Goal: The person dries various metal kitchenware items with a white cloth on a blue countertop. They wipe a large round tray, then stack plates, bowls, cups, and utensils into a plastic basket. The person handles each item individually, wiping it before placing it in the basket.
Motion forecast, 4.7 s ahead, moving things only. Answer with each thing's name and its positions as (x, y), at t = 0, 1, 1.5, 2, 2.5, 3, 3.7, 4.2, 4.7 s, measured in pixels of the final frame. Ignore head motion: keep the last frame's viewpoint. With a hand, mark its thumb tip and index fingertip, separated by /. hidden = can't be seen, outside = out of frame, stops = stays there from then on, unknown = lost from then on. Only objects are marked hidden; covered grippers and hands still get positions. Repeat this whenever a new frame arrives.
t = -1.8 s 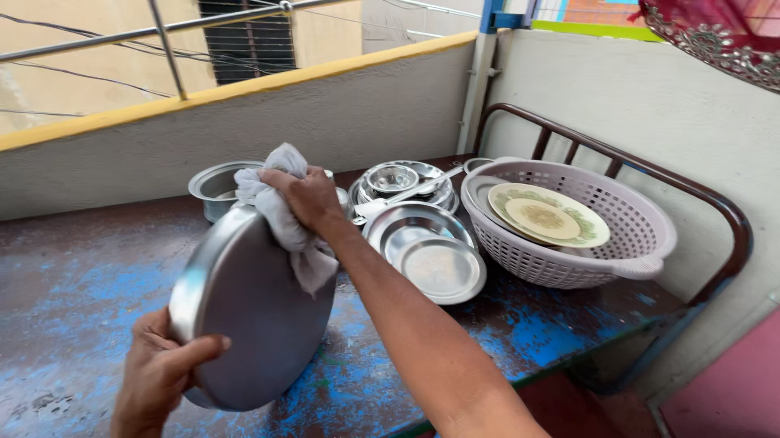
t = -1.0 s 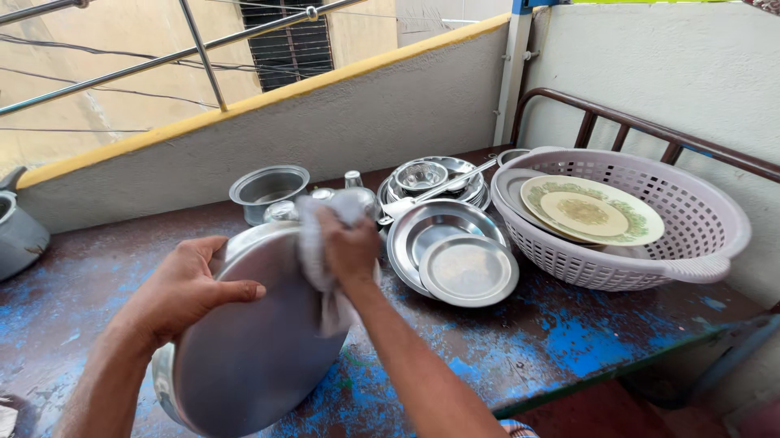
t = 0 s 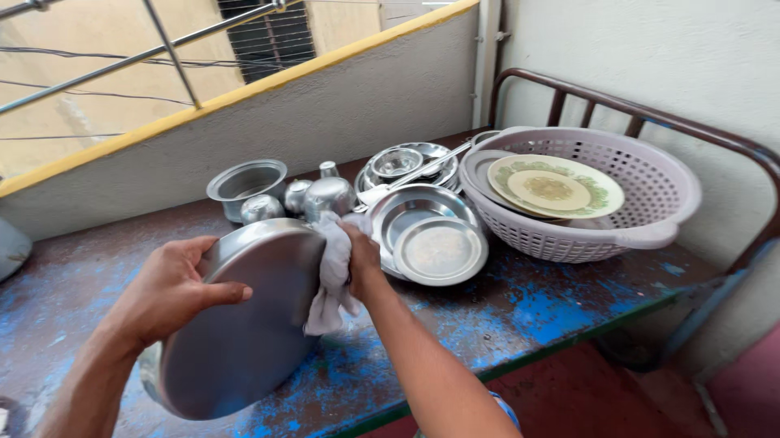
large round steel tray: (238, 319) (246, 314) (241, 311) (228, 306) (205, 318) (197, 307) (152, 229) (222, 259) (214, 250)
white drying cloth: (331, 270) (282, 212) (259, 218) (315, 237) (293, 271) (278, 232) (258, 293) (217, 282) (205, 315)
left hand: (254, 288)/(244, 265) (260, 270)/(252, 254) (242, 277)/(235, 268) (243, 289)/(222, 263) (232, 295)/(209, 277) (203, 293)/(182, 282) (106, 269)/(86, 262) (172, 275)/(180, 267) (109, 259)/(161, 253)
right hand: (340, 217)/(331, 221) (239, 216)/(249, 209) (214, 220)/(229, 213) (311, 188)/(302, 191) (298, 219)/(294, 219) (280, 197)/(278, 192) (274, 260)/(270, 259) (210, 293)/(201, 264) (191, 320)/(194, 291)

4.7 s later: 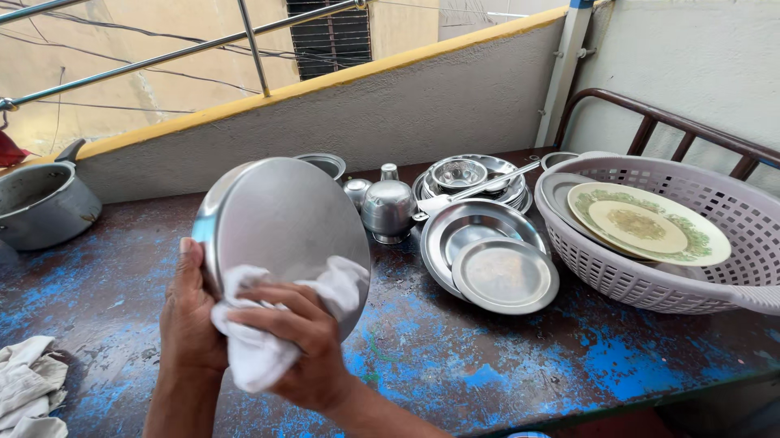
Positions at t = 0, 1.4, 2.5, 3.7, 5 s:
large round steel tray: (284, 249) (309, 321) (288, 325) (321, 314) (304, 262)
white drying cloth: (278, 322) (314, 234) (313, 236) (331, 230) (273, 275)
left hand: (188, 249)/(233, 247) (312, 285)/(316, 259) (298, 267)/(279, 242) (306, 284)/(299, 271) (249, 294)/(243, 264)
right hand: (263, 325)/(270, 295) (305, 227)/(321, 205) (277, 203)/(289, 193) (320, 200)/(330, 194) (253, 290)/(259, 247)

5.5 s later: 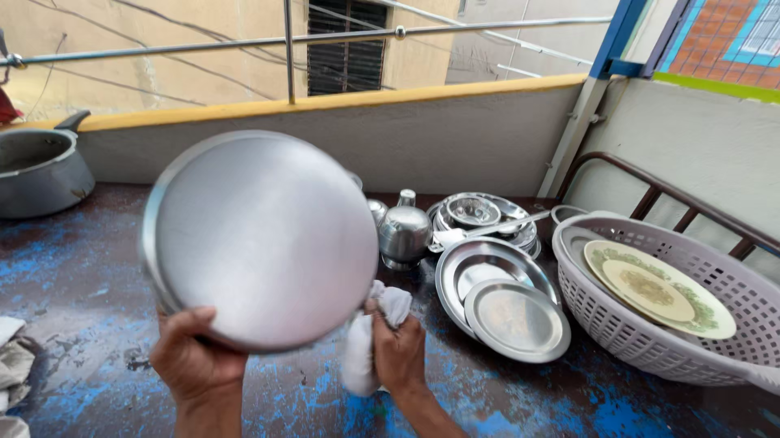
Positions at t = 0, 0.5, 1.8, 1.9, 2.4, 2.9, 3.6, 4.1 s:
large round steel tray: (261, 241) (261, 244) (336, 298) (351, 306) (314, 296) (314, 290) (337, 304) (354, 313)
white drying cloth: (366, 338) (399, 247) (391, 256) (357, 241) (344, 244) (263, 325) (354, 230) (315, 244)
left hand: (210, 317)/(191, 262) (197, 325)/(193, 279) (276, 336)/(299, 306) (285, 340)/(308, 310) (238, 334)/(265, 303) (231, 316)/(261, 290) (265, 327)/(290, 296) (268, 320)/(297, 305)
right hand: (377, 308)/(370, 310) (395, 215)/(383, 209) (370, 245)/(375, 229) (330, 245)/(340, 233) (363, 254)/(352, 235) (275, 353)/(273, 324) (366, 231)/(363, 225) (290, 248)/(295, 244)

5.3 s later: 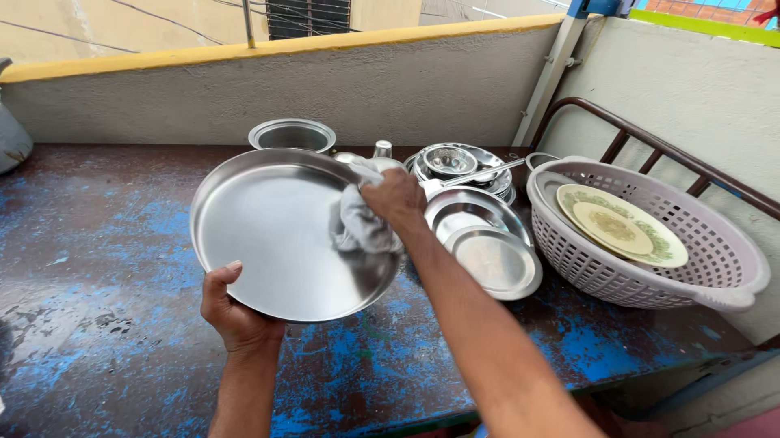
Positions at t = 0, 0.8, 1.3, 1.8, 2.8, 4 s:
large round steel tray: (296, 235) (284, 222) (221, 232) (201, 241) (166, 247) (166, 252)
white drying cloth: (363, 217) (384, 221) (305, 337) (332, 301) (351, 278) (505, 233)
left hand: (228, 267)/(236, 235) (228, 264)/(233, 244) (204, 277)/(204, 256) (200, 264)/(195, 250) (188, 255)/(180, 256) (502, 226)/(492, 223)
right hand: (363, 186)/(375, 183) (392, 199)/(408, 188) (324, 293)/(306, 295) (363, 248)/(326, 255) (406, 229)/(356, 232) (526, 238)/(509, 232)

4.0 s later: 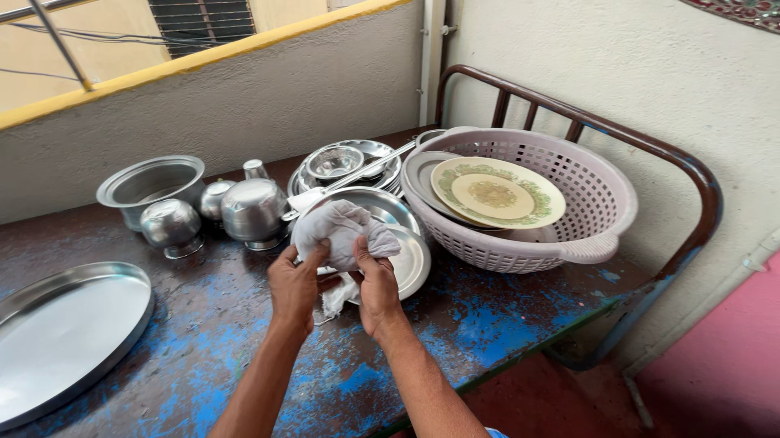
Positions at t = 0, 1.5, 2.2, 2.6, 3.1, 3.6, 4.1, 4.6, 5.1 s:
lilac plastic basket: (517, 201) (496, 151) (113, 301) (90, 383) (106, 390) stops
cream plate with green floral pattern: (497, 192) (463, 150) (203, 259) (204, 310) (237, 304) (203, 294) (209, 334) (184, 318) (192, 261)
wide flat steel plate: (424, 179) (392, 142) (36, 320) (56, 407) (125, 414) (125, 414) (132, 424) (108, 414) (128, 354)
left hand: (325, 237)/(326, 233) (425, 198)/(419, 189) (33, 410)/outside outside (136, 347)/(114, 326) (123, 316)/(112, 319) (88, 326)/(65, 338) (54, 319)/(56, 334) (54, 300)/(84, 296)
right hand: (360, 242)/(346, 238) (498, 212)/(545, 203) (212, 347)/(246, 301) (235, 397)/(239, 367) (289, 325)/(335, 263) (198, 303)/(223, 222) (227, 296)/(255, 283) (200, 280)/(222, 277) (226, 247)/(237, 247)

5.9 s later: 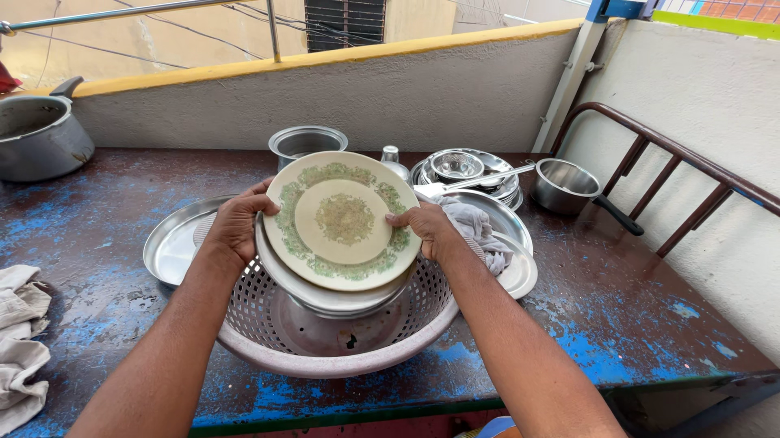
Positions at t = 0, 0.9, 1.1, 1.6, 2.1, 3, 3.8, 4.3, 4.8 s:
cream plate with green floral pattern: (342, 219) (302, 191) (293, 202) (284, 186) (287, 185) (327, 273) (342, 294) (344, 296) (365, 291)
wide flat steel plate: (334, 265) hidden hidden hidden hidden hidden (336, 310) (333, 317) (349, 309)
small steel lid plate: hidden (346, 268) (347, 265) (339, 280) (328, 298) hidden hidden hidden hidden
deep steel bowl: (347, 307) (347, 283) (351, 278) (389, 230) (389, 217) (396, 181) (382, 184) (379, 194) (392, 182)
left hand: (275, 209)/(284, 179) (241, 189)/(251, 193) (237, 193)/(244, 197) (221, 188)/(233, 183) (222, 193)/(237, 189) (276, 233)/(290, 235) (309, 259)/(302, 253) (305, 272)/(299, 262) (299, 175)/(325, 194)
right hand: (389, 217)/(391, 215) (388, 232)/(398, 215) (392, 227)/(393, 217) (417, 203)/(408, 179) (424, 193)/(420, 170) (445, 180)/(446, 154) (439, 175)/(435, 152) (430, 180)/(428, 158) (450, 186)/(457, 168)

